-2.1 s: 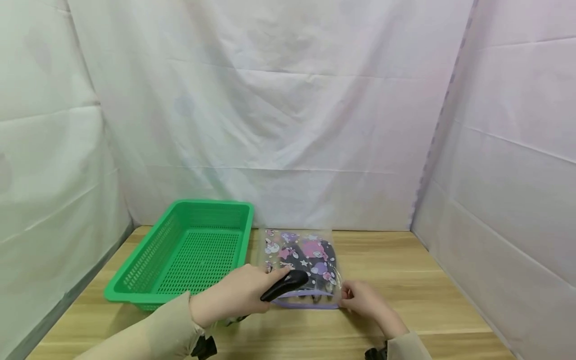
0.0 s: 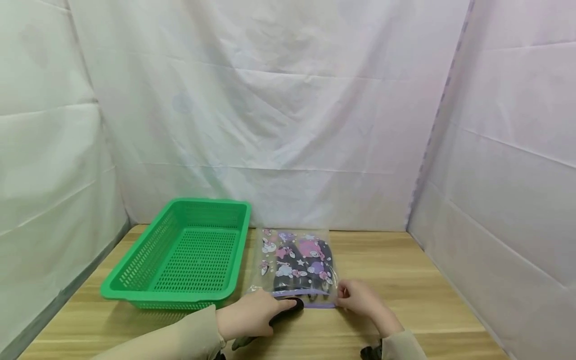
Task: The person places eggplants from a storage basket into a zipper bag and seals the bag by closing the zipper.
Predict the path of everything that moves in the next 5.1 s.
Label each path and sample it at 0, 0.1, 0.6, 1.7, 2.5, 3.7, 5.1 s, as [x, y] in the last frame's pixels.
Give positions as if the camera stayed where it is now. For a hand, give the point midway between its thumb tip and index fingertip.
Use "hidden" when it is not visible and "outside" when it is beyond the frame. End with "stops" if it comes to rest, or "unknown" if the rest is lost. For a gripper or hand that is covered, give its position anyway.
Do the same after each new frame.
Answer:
dark purple eggplant: [272, 320] [270, 317] [265, 313] [267, 312] [270, 310] [276, 307] [278, 303]
left hand: [283, 321] [281, 318] [274, 315] [276, 309] [282, 306] [282, 320] [280, 335]

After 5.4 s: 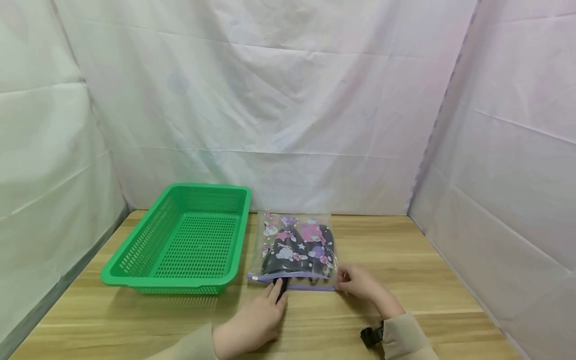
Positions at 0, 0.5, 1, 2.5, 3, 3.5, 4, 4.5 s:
dark purple eggplant: [280, 284] [280, 281] [280, 279] [277, 267] [277, 262] [276, 258] [277, 254] [279, 249]
left hand: [283, 318] [286, 313] [289, 303] [289, 290] [288, 291] [292, 283] stops

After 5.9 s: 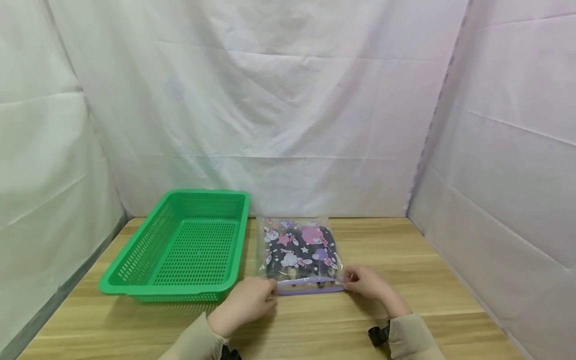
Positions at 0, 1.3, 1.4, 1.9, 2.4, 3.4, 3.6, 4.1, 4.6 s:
left hand: [273, 300] [256, 285] [257, 284] [258, 279] [260, 282] [262, 278] stops
right hand: [347, 289] [350, 289] [349, 284] [306, 273] [272, 286] stops

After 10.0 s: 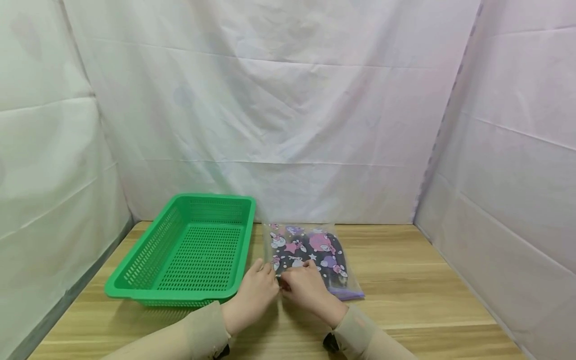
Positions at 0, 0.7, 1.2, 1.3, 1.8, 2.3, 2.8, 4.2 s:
right hand: [285, 292] [291, 291] [295, 292] [295, 292] [298, 292] [304, 293] [307, 293] [317, 294]

